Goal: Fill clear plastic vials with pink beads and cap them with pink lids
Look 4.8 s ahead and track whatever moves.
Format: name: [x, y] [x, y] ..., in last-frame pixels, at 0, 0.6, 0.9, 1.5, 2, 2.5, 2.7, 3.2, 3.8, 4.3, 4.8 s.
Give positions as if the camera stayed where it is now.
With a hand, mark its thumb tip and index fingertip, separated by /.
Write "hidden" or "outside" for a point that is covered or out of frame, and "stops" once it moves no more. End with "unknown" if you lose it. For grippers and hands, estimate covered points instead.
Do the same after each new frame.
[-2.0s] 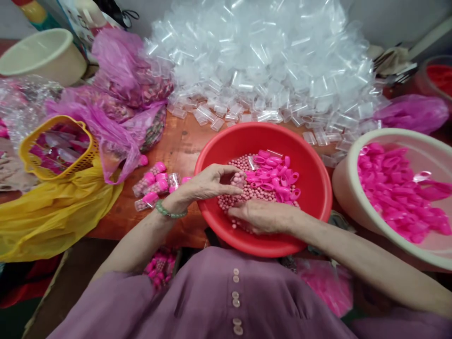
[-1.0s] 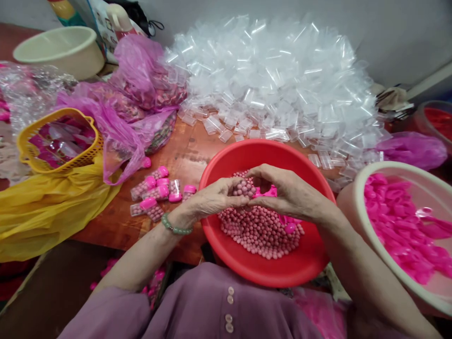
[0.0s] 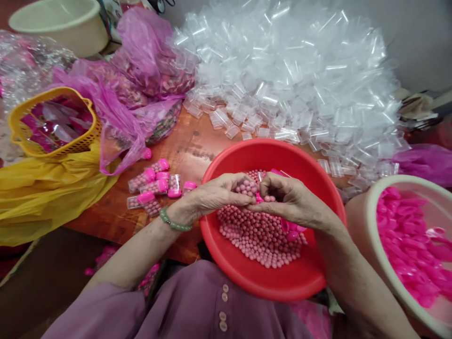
clear vial of pink beads: [246, 186] [241, 176] [244, 179] [241, 177] [243, 179] [246, 187] [246, 190] [243, 179] [242, 181] [237, 172] [242, 177]
left hand: [257, 203]/[258, 194] [252, 191]/[258, 174] [250, 197]/[259, 174] [244, 193]/[257, 170] [253, 185]/[255, 182] [257, 204]/[261, 192] [259, 205]/[264, 193] [252, 194]/[257, 185] [235, 195]/[259, 177] [249, 179]/[249, 166] [253, 183]/[256, 176]
right hand: [251, 207]/[268, 201] [263, 202]/[264, 194] [264, 192]/[267, 191] [264, 190]/[266, 186] [265, 190]/[267, 189] [259, 200]/[259, 183] [254, 201]/[255, 189] [256, 189]/[267, 189] [254, 188]/[257, 175] [263, 186]/[262, 185] [254, 188]/[249, 184]

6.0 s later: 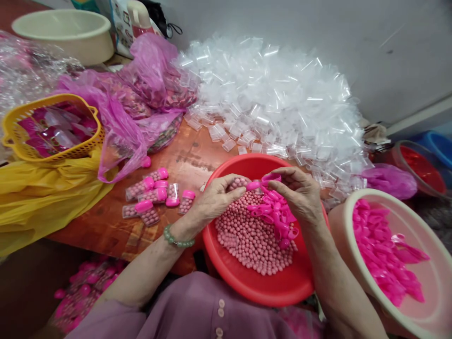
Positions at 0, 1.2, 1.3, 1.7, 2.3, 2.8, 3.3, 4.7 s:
clear vial of pink beads: [239, 185] [230, 177] [230, 177] [233, 182] [237, 187] [244, 184] stops
pink lid: [256, 185] [250, 179] [248, 181] [253, 182] [257, 165] [256, 163] [253, 171] [257, 170]
left hand: [253, 189]/[253, 184] [247, 181]/[245, 176] [247, 181]/[245, 176] [250, 186]/[246, 185] [236, 186]/[247, 177] [247, 183]/[249, 177] [252, 189]/[256, 182] [254, 197]/[257, 182]
right hand: [267, 183]/[272, 175] [250, 187]/[248, 176] [250, 188]/[246, 180] [252, 186]/[257, 177] [254, 166]/[255, 158] [255, 167]/[255, 155] [253, 175]/[246, 164] [260, 173]/[253, 164]

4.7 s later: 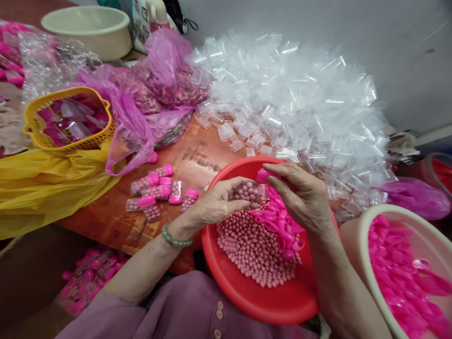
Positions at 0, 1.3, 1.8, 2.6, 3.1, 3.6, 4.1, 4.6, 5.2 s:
clear vial of pink beads: [249, 192] [243, 189] [242, 190] [246, 202] [199, 175] [182, 182] stops
pink lid: [264, 175] [250, 178] [249, 182] [253, 194] [213, 185] [191, 181] stops
clear vial of pink beads: hidden hidden hidden hidden hidden hidden hidden [228, 229] [243, 216]
left hand: [259, 204]/[263, 188] [255, 192]/[249, 193] [255, 191]/[255, 193] [250, 172]/[250, 200] [205, 166]/[208, 182] [188, 195]/[184, 183] [188, 212]/[192, 207] [202, 219]/[208, 215] [246, 225]/[257, 202]
right hand: [267, 179]/[260, 168] [235, 199]/[242, 166] [235, 201]/[242, 169] [234, 217]/[243, 182] [237, 194]/[229, 170] [250, 204]/[247, 190] [231, 245]/[228, 241] [226, 241]/[220, 233] [244, 232]/[234, 213]

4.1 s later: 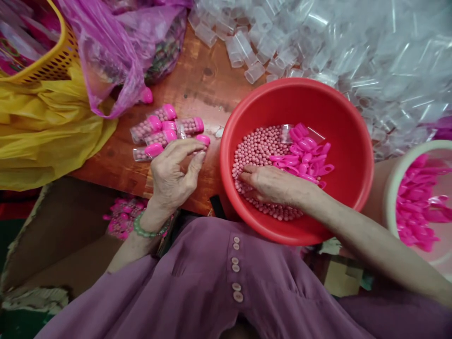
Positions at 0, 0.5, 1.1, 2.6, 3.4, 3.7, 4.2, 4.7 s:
clear vial of pink beads: hidden [248, 173] [274, 154] [278, 156] [270, 136] [272, 136] [272, 135] [270, 126]
pink lid: hidden hidden hidden hidden hidden [291, 134] [282, 137] [310, 130]
left hand: [204, 155]/[208, 149] [223, 160]/[230, 155] [278, 164]/[291, 137] [290, 161]/[292, 157] [286, 145]/[281, 143] [288, 142]/[283, 141] [288, 149]/[281, 137] [293, 147]/[281, 124]
right hand: [249, 189]/[245, 186] [246, 185]/[239, 178] [277, 170]/[262, 152] [305, 126]/[302, 130] [288, 126]/[290, 122] [292, 141]/[293, 136] [284, 135]/[283, 135] [316, 131]/[296, 131]

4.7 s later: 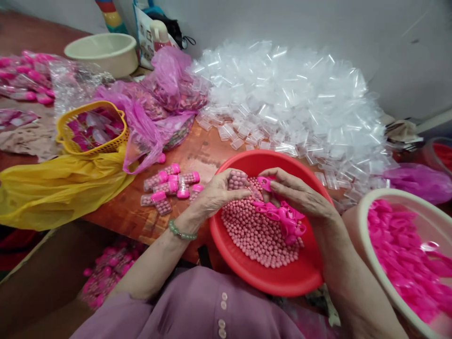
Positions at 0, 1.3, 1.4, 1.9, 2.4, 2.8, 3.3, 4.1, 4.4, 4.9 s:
clear vial of pink beads: [238, 180] [234, 175] [234, 173] [243, 183] [244, 190] [244, 188] [244, 183] [240, 183] [240, 185] [242, 190]
pink lid: [264, 183] [246, 185] [247, 183] [260, 176] [252, 179] [258, 182] [260, 172] [246, 174] [246, 176] [252, 179]
left hand: [253, 194]/[246, 178] [253, 183]/[242, 175] [251, 180]/[242, 175] [258, 192]/[256, 187] [261, 198]/[260, 192] [256, 194]/[255, 191] [257, 195]/[255, 186] [255, 186]/[251, 191] [254, 185]/[250, 191] [244, 170]/[252, 188]
right hand: [266, 184]/[258, 183] [256, 190]/[244, 168] [254, 189]/[244, 168] [261, 178]/[257, 174] [256, 181]/[251, 175] [261, 183]/[256, 178] [263, 172]/[261, 166] [235, 200]/[243, 166] stops

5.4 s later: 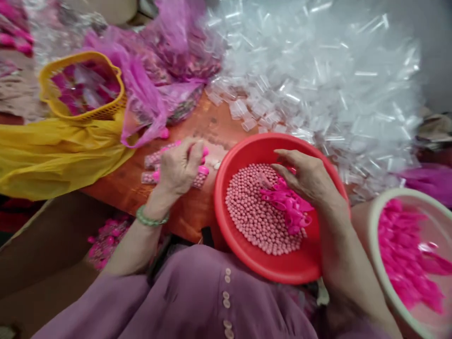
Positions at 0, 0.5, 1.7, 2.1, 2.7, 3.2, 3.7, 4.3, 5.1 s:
pink lid: [204, 152] hidden [191, 176] stops
clear vial of pink beads: hidden [268, 180] [265, 168] [265, 166] [263, 188] [261, 213] [262, 200] [264, 190] [261, 177]
left hand: [204, 146]/[206, 153] [234, 173]/[237, 166] [249, 185]/[254, 186] [249, 185]/[254, 185] [250, 185]/[253, 189] [252, 213]/[255, 202] [264, 206]/[273, 200] [267, 202]/[272, 197] [275, 189]/[271, 183]
right hand: [272, 168]/[270, 153] [263, 185]/[265, 180] [261, 172]/[260, 163] [255, 166]/[262, 164] unknown

